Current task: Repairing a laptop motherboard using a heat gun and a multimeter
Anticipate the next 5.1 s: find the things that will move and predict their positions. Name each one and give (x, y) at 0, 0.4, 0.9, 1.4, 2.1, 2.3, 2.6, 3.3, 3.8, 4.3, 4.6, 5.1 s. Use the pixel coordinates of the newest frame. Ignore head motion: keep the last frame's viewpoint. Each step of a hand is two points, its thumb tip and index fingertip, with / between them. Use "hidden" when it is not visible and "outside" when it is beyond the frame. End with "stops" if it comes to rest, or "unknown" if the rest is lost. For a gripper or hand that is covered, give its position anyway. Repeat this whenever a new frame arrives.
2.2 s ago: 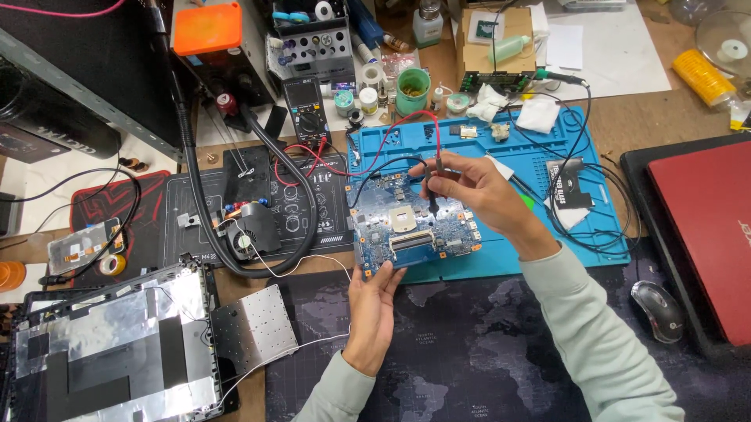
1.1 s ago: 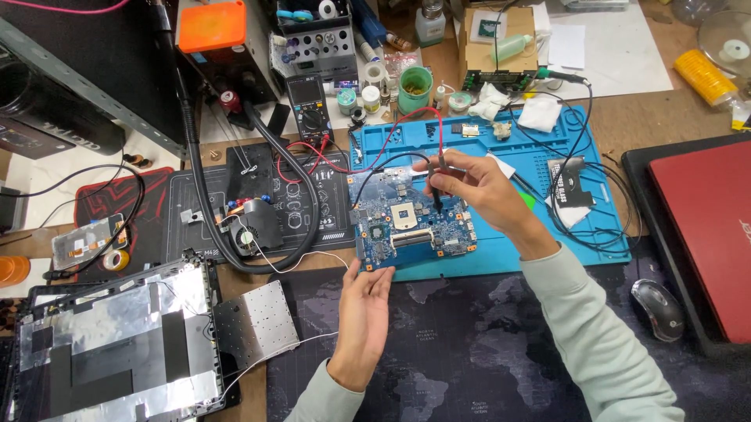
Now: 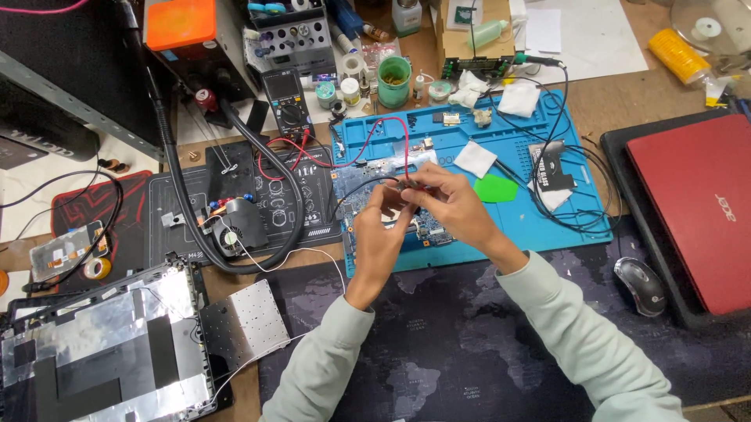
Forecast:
red multimeter probe: (407, 184) (438, 175) (429, 182) (427, 184) (425, 183) (424, 183) (423, 182) (425, 179) (389, 186) (380, 196) (380, 200) (375, 210)
black multimeter probe: (399, 183) (364, 177) (371, 190) (378, 190) (378, 188) (378, 188) (379, 189) (374, 190) (331, 198) (320, 211) (322, 212) (329, 213)
left hand: (413, 200)/(404, 198) (378, 180)/(374, 174) (383, 191)/(381, 189) (388, 193)/(388, 190) (395, 193)/(391, 189) (395, 193)/(391, 189) (395, 193)/(393, 190) (388, 192)/(386, 190) (337, 196)/(342, 189) (331, 210)/(335, 207) (335, 208)/(339, 206) (342, 210)/(345, 207)
right hand: (404, 192)/(393, 181) (436, 170)/(420, 159) (431, 177)/(422, 176) (430, 180)/(422, 182) (422, 180)/(419, 184) (422, 179)/(418, 184) (419, 178)/(416, 182) (424, 173)/(419, 178) (390, 187)/(384, 185) (381, 194)/(375, 194) (381, 200)/(376, 200) (375, 214)/(369, 215)

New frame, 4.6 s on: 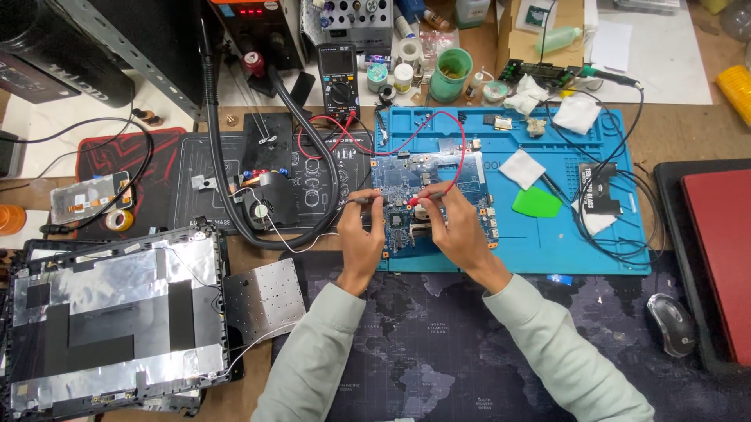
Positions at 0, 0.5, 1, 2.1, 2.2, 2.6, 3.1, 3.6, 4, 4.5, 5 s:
red multimeter probe: (425, 197) (418, 206) (419, 204) (419, 198) (424, 194) (463, 174) (456, 174) (456, 171) (464, 168) (464, 184) (489, 174)
black multimeter probe: (363, 199) (369, 201) (371, 202) (375, 198) (374, 196) (397, 181) (399, 176) (399, 175) (422, 177) (440, 204) (480, 177)
left hand: (376, 198)/(381, 196) (382, 200)/(386, 198) (384, 200)/(388, 200) (385, 198)/(389, 197) (385, 195)/(389, 194) (415, 180)/(416, 178) (416, 174)/(418, 172) (415, 172)/(418, 173) (428, 182)/(441, 171) (461, 205)/(461, 204) (437, 194)/(436, 181)
right hand: (426, 197)/(420, 196) (417, 210)/(410, 210) (417, 204)/(408, 205) (418, 197)/(410, 199) (425, 195)/(417, 194) (466, 174)/(462, 170) (458, 174)/(452, 173) (457, 172)/(451, 169) (462, 173)/(450, 175) (459, 189)/(464, 203) (483, 187)/(471, 180)

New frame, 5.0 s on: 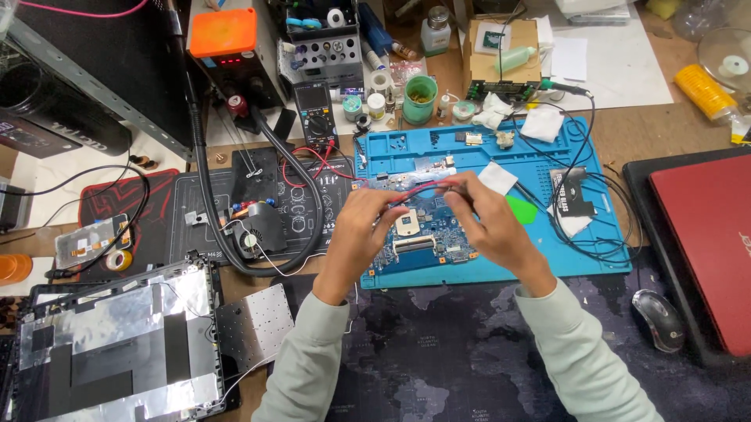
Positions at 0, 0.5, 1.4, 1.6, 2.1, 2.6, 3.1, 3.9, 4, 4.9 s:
red multimeter probe: (452, 188) (472, 174) (372, 133) (356, 121) (351, 109) (352, 135) stops
black multimeter probe: (445, 191) (466, 177) (366, 137) (350, 124) (347, 122) (348, 142) hidden hidden hidden hidden
left hand: (407, 210)/(406, 198) (362, 179)/(377, 180) (280, 150)/(272, 144) (279, 140)/(282, 129) (290, 135)/(280, 110) (308, 141)/(298, 113) (336, 129)/(338, 105) (389, 199)/(391, 185) (383, 202)/(384, 188) (389, 208)/(392, 191)
right hand: (448, 199)/(437, 194) (467, 185)/(451, 161) (380, 145)/(369, 126) (360, 132)/(347, 111) (356, 121)/(344, 100) (351, 135)/(356, 118) (406, 172)/(399, 152) (439, 209)/(439, 191) (444, 207)/(444, 190) (452, 212)/(460, 204)

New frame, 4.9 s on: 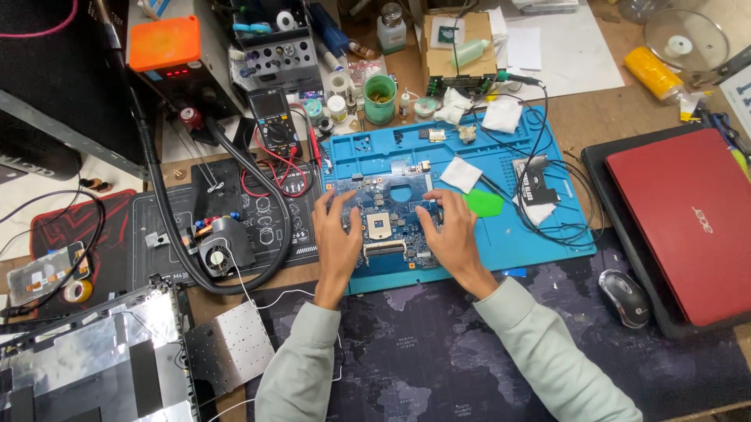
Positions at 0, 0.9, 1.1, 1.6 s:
left hand: (355, 211)/(357, 194) (345, 206)/(345, 190) (344, 192)/(346, 179) (353, 125)/(361, 114)
right hand: (418, 210)/(426, 200) (417, 210)/(425, 198) (416, 204)/(423, 190) (406, 82)/(404, 62)

